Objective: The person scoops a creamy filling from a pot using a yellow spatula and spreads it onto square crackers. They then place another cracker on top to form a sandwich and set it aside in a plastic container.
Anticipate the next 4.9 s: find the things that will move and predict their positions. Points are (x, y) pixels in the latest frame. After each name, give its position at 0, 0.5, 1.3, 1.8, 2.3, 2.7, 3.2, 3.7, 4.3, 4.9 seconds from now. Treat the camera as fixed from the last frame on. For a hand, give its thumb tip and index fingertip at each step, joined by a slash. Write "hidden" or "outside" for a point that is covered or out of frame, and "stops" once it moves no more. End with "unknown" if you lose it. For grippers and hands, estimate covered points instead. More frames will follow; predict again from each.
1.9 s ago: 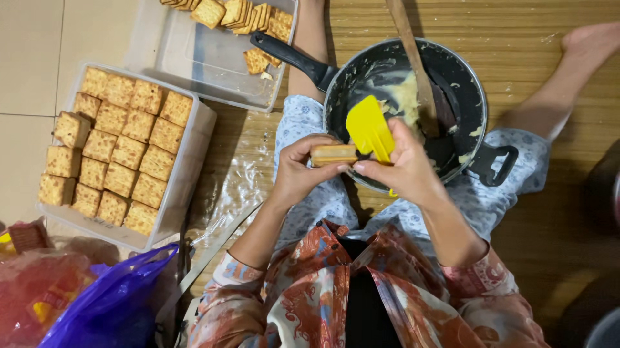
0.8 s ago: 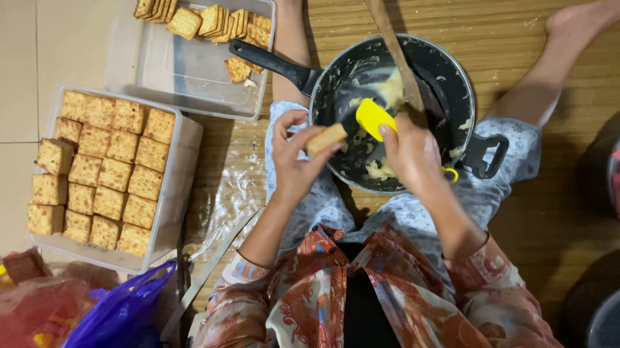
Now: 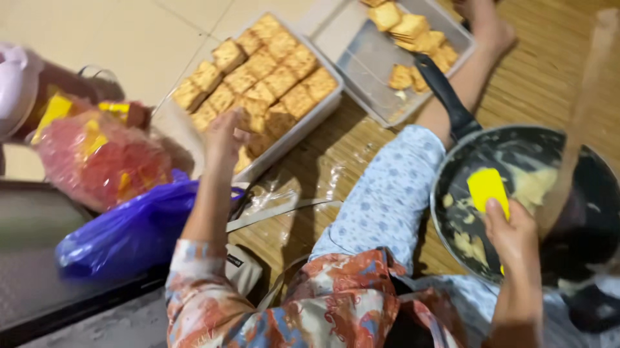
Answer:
yellow spatula: (487, 190) (486, 194) (538, 194) (566, 221) (518, 162) (502, 197) (457, 208) (517, 177) (531, 180) (513, 245)
filled cracker sandwich: (250, 118) (248, 31) (253, 37) stops
square cracker: hidden hidden (395, 18) (413, 92) (423, 157) (418, 162) (414, 158) (459, 155) (489, 169) (464, 169)
left hand: (239, 109)/(241, 115) (239, 24)/(234, 38) (395, 28)/(396, 13) (399, 97)/(406, 90) (419, 153)/(416, 137) (412, 153)/(414, 144) (410, 157)/(413, 150) (453, 172)/(458, 150) (482, 189)/(495, 166) (449, 187)/(464, 166)
right hand: (492, 201)/(493, 218) (491, 204)/(490, 230) (536, 220)/(526, 228) (575, 235)/(583, 238) (528, 159)/(522, 166) (516, 197)/(512, 206) (462, 207)/(460, 213) (514, 185)/(506, 187) (514, 208)/(516, 198) (512, 238)/(518, 251)

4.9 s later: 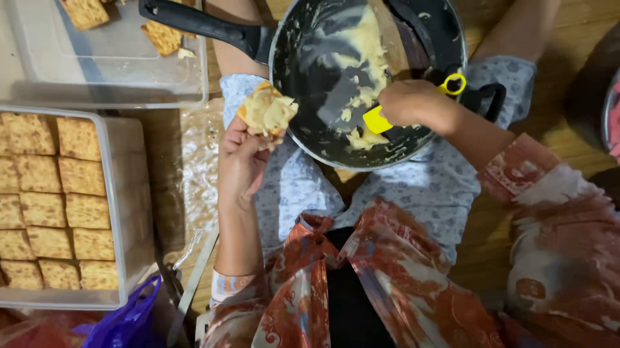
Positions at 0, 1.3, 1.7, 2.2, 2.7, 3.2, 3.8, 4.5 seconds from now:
yellow spatula: (379, 119) (351, 91) (310, 65) (303, 53) (315, 38) (315, 65) (322, 92) (322, 92)
square cracker: (266, 112) (260, 97) (241, 102) (229, 83) (267, 61) (281, 74) (137, 151) (115, 157)
square cracker: hidden hidden hidden (175, 23) (175, 23) (175, 23) (175, 23) (168, 60)
left hand: (270, 144)/(265, 107) (269, 122)/(259, 91) (251, 130)/(239, 99) (240, 111)/(226, 74) (278, 92)/(264, 53) (294, 105)/(282, 64) (158, 177)/(137, 151) (138, 185)/(110, 155)
right hand: (376, 111)/(390, 114) (359, 97)/(370, 93) (315, 63)/(326, 64) (313, 56)/(312, 62) (332, 56)/(335, 41) (326, 109)/(330, 86) (201, 78)/(184, 67) (139, 38)/(139, 33)

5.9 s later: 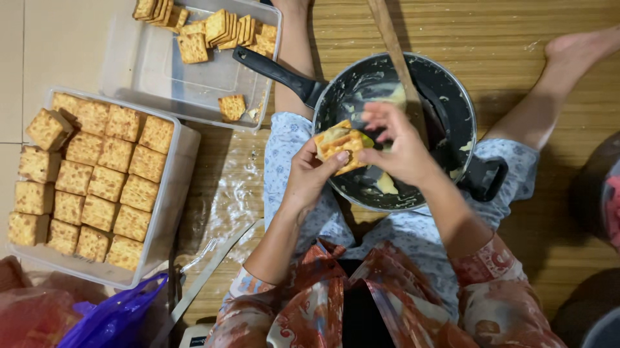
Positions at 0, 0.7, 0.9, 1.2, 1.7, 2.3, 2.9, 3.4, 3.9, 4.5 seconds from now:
square cracker: (335, 141) (336, 153) (337, 151) (338, 140) (340, 149) (328, 148) (327, 152) (329, 143) (327, 139) (333, 143)
square cracker: (343, 152) (343, 162) (342, 159) (342, 148) (344, 157) (333, 156) (332, 161) (334, 151) (330, 146) (335, 151)
left hand: (347, 152)/(338, 134) (346, 159)/(334, 144) (347, 160)/(336, 146) (353, 165)/(337, 136) (359, 173)/(334, 139) (334, 158)/(317, 144) (313, 161)/(313, 148) (310, 134)/(317, 138) (335, 146)/(321, 132) (347, 158)/(334, 137)
right hand: (355, 157)/(370, 104) (350, 166)/(355, 146) (350, 168)/(354, 147) (355, 139)/(355, 137) (347, 142)/(351, 143) (341, 146)/(345, 148) (327, 164)/(345, 147) (334, 145)/(342, 142) (340, 147)/(346, 143) (342, 155)/(349, 146)

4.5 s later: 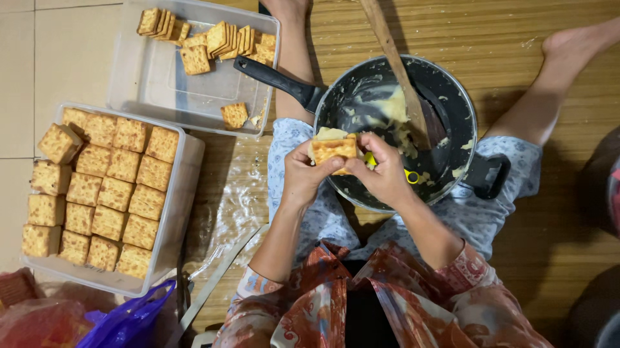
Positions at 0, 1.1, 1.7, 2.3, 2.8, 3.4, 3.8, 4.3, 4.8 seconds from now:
yellow spatula: (369, 158) (365, 149) (375, 138) (370, 155) (360, 155) (380, 140) (366, 148) (391, 124) (389, 119)
square cracker: (333, 146) (316, 148) (319, 151) (325, 161) (327, 167) (337, 156) (335, 159) (344, 141) (355, 128)
square cracker: (336, 154) (320, 155) (322, 157) (329, 165) (330, 172) (341, 161) (338, 163) (348, 146) (355, 131)
left hand: (348, 160)/(334, 140) (331, 159)/(315, 145) (334, 156)/(317, 145) (347, 167)/(329, 150) (347, 168)/(331, 155) (349, 164)/(332, 151) (352, 158)/(340, 147) (361, 148)/(341, 134) (339, 116)/(344, 116)
right hand: (343, 158)/(349, 148) (397, 157)/(398, 154) (394, 163)/(393, 155) (385, 171)/(389, 159) (377, 168)/(391, 170) (395, 155)/(408, 157) (385, 160)/(397, 161) (401, 142)/(410, 143) (362, 149)/(381, 144)

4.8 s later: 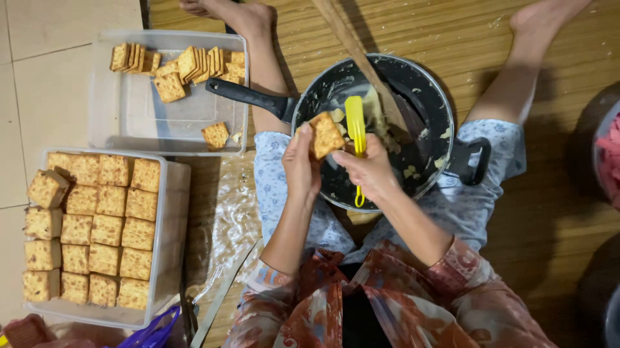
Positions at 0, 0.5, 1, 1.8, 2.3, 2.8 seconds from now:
yellow spatula: (356, 120) (357, 125) (351, 130) (334, 153) (339, 149) (344, 143)
square cracker: (325, 133) (329, 156) (324, 154) (317, 157) stops
square cracker: (325, 136) (328, 161) (325, 160) (319, 162) stops
left hand: (306, 123)/(313, 122) (343, 183)/(339, 156) (344, 169)/(334, 153) (336, 158)/(326, 147) stops
right hand: (333, 153)/(352, 145) (346, 170)/(364, 134) (352, 156)/(371, 137) (343, 169)/(362, 169) (350, 164)/(366, 164) (355, 159)/(372, 159)

